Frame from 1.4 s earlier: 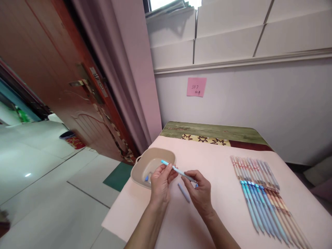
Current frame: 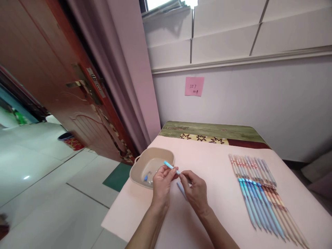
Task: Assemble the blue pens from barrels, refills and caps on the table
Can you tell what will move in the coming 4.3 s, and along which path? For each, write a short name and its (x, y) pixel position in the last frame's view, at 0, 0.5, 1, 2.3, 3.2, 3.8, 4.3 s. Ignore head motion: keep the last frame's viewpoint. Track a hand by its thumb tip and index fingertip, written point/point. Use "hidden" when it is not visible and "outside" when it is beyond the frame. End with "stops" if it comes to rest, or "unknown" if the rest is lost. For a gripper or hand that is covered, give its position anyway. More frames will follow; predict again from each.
light blue pen: (177, 172) (177, 173) (176, 174) (182, 171) (176, 174) (177, 176) (208, 183)
left hand: (177, 168)/(173, 166) (177, 168)/(173, 166) (177, 169)/(173, 168) (160, 169)/(162, 166) (168, 157)/(166, 156) (173, 158)/(171, 157) (205, 166)/(201, 164)
right hand: (181, 176)/(180, 178) (178, 178)/(180, 181) (176, 180)/(179, 180) (183, 170)/(181, 173) (177, 178)/(177, 180) (178, 177)/(177, 179) (209, 188)/(208, 188)

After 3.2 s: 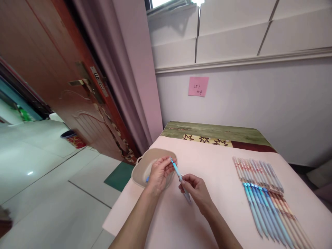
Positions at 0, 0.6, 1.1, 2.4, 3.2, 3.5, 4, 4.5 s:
light blue pen: (180, 178) (182, 180) (214, 188) (247, 205) stops
gray-blue lower pen barrel: (185, 194) (185, 194) (185, 194) (185, 194) (188, 192) (188, 191) (170, 176) (172, 174)
white pen refill: hidden hidden hidden (192, 179) (190, 179) (191, 171) (196, 159) (190, 163)
left hand: (171, 160)/(170, 158) (177, 161)/(175, 159) (210, 170)/(206, 167) (172, 191)/(171, 189) (188, 197)/(191, 198) (186, 192)/(190, 192) (169, 171)/(169, 171) (170, 172)/(171, 169)
right hand: (181, 181)/(181, 183) (182, 180)/(181, 182) (214, 192)/(213, 193) (207, 178)/(205, 180) (196, 182)/(197, 181) (197, 174)/(197, 176) (194, 164)/(193, 159) (187, 168)/(185, 164)

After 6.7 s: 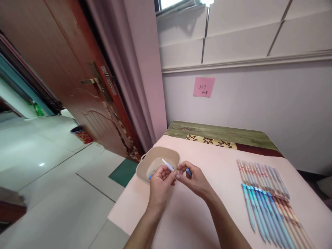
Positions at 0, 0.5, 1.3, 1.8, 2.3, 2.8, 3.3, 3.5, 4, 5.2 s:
gray-blue lower pen barrel: (171, 169) (167, 159) (166, 171) (174, 171) (207, 160) (213, 165) (208, 174) (206, 175) (204, 173) (203, 172)
white pen refill: (165, 163) (163, 151) (164, 166) (177, 167) (206, 155) hidden hidden hidden hidden hidden
blue patterned upper pen barrel: (189, 172) (192, 165) (180, 163) (184, 161) (187, 159) (203, 158) (200, 167) (198, 169) (196, 168) (195, 167)
left hand: (178, 171)/(175, 171) (174, 163)/(169, 161) (181, 167)/(179, 161) (180, 171)/(181, 174) (187, 157)/(186, 159) (172, 154)/(172, 153) (158, 167)/(159, 167) (158, 167)/(159, 168) (153, 176)/(155, 176) (152, 168)/(155, 168)
right hand: (179, 175)/(179, 172) (186, 169)/(182, 162) (185, 161)/(176, 156) (173, 174)/(175, 171) (199, 158)/(197, 157) (205, 161)/(201, 158) (200, 170)/(198, 165) (199, 170)/(197, 166) (197, 170)/(195, 167) (197, 170)/(194, 167)

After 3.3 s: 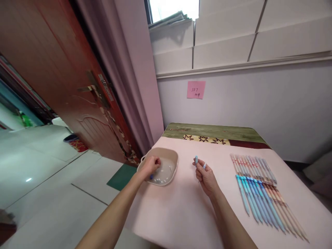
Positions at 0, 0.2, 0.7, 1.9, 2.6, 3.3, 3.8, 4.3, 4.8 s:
gray-blue lower pen barrel: (204, 167) (203, 169) (201, 167) stops
blue patterned upper pen barrel: (197, 161) (196, 163) (194, 164) (193, 163) (191, 162) stops
left hand: (158, 166)/(160, 166) (158, 167)/(160, 167) (154, 175)/(156, 175) (153, 168)/(155, 168) (158, 170)/(161, 170) (171, 155)/(172, 157) (184, 156)/(188, 158) (184, 159)/(190, 153) (177, 156)/(182, 145)
right hand: (197, 164)/(195, 161) (196, 164)/(194, 162) (194, 165)/(192, 163) (194, 165)/(192, 163) (192, 165)/(190, 162) (192, 164)/(189, 164) stops

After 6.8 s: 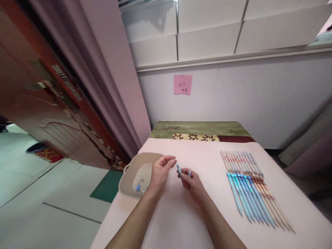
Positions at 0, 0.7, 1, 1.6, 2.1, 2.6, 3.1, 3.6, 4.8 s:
gray-blue lower pen barrel: (189, 174) (191, 174) (191, 175) (190, 176) (188, 177) (188, 177) (187, 178) (196, 177) (184, 178)
blue patterned upper pen barrel: (179, 169) (181, 170) (181, 170) (180, 172) (179, 174) (178, 173) (175, 174) (170, 177) (167, 179)
left hand: (176, 160)/(175, 158) (181, 165)/(181, 164) (176, 164)/(178, 161) (173, 172)/(172, 168) (139, 188)/(141, 186) unknown
right hand: (181, 174)/(179, 173) (183, 174)/(181, 174) (182, 175)/(181, 174) (181, 176)/(179, 175) (180, 177)/(178, 176) (179, 177)/(177, 175) (178, 179)/(176, 177) (190, 175)/(190, 166) (192, 181)/(183, 176)

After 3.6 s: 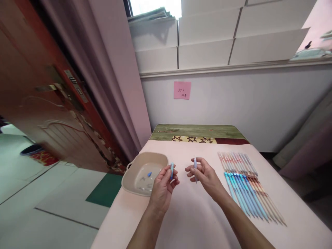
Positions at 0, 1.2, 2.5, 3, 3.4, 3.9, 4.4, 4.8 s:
gray-blue lower pen barrel: (196, 172) (185, 173) (183, 179) (185, 181) (186, 183) (185, 186) (182, 185) (178, 184)
left hand: (172, 170)/(173, 166) (175, 172)/(173, 172) (175, 170)/(174, 169) (171, 170)/(170, 168) (173, 171)/(171, 169) (174, 171)/(173, 169) (178, 174)/(176, 172) (177, 173)/(176, 171)
right hand: (190, 169)/(190, 163) (192, 175)/(184, 171) (185, 180)/(184, 181) (184, 183)/(184, 184) (181, 183)/(185, 182) (180, 185)/(183, 186) (180, 187)/(183, 190) (177, 186)/(179, 190)

